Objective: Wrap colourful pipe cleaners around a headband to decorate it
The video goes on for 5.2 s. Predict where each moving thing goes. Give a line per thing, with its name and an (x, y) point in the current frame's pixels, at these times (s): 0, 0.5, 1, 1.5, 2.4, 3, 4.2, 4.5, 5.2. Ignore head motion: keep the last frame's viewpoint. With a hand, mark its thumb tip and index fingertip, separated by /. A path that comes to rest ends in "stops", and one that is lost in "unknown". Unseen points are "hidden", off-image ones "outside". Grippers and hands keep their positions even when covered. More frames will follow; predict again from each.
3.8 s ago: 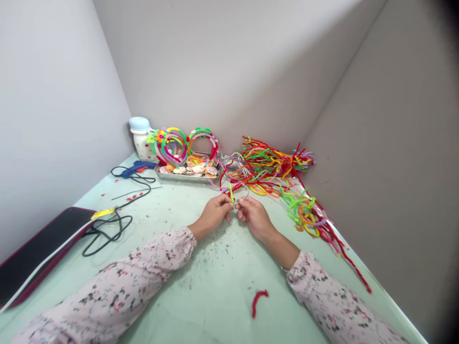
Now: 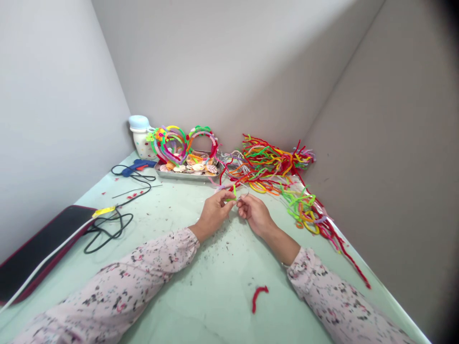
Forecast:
lime green pipe cleaner: (234, 194) (236, 195) (236, 195) (234, 195) (234, 201) (235, 202) (238, 203) (239, 206) (239, 209)
left hand: (235, 202)/(235, 199) (235, 202)/(236, 199) (234, 202)/(236, 199) (234, 202)/(237, 199) (234, 202)/(236, 200) (233, 202)/(237, 201) (235, 203)/(239, 204) (235, 202)/(237, 206) (235, 203)/(236, 210)

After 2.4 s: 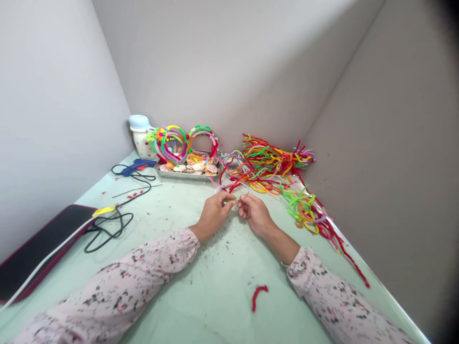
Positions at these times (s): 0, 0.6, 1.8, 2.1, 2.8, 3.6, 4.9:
lime green pipe cleaner: (234, 201) (235, 202) (237, 202) (239, 206) (239, 209) stops
left hand: (234, 202)/(236, 200) (233, 202)/(236, 201) (235, 203)/(239, 204) (235, 202)/(237, 205) (235, 202)/(236, 209) (236, 203)/(235, 212) (233, 202)/(233, 203)

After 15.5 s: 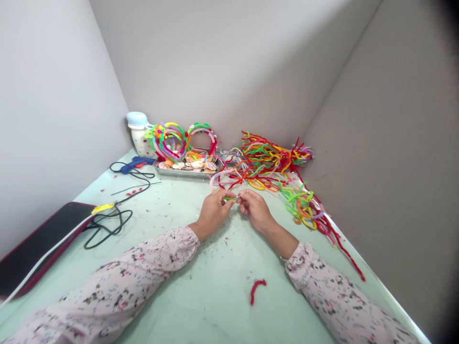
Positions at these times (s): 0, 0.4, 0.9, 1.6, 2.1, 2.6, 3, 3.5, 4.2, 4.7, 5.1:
lime green pipe cleaner: (230, 200) (231, 200) (231, 200) (231, 200) (231, 201) (234, 203) (234, 202) (236, 205) (237, 203) (238, 205) (238, 208)
left hand: (233, 201)/(235, 197) (233, 200)/(235, 199) (233, 201)/(234, 197) (233, 200)/(235, 200) (233, 201)/(233, 198) (233, 202)/(235, 202) (234, 202)/(235, 201) (233, 201)/(235, 204) (234, 200)/(237, 205) (233, 201)/(237, 207) (235, 202)/(235, 209)

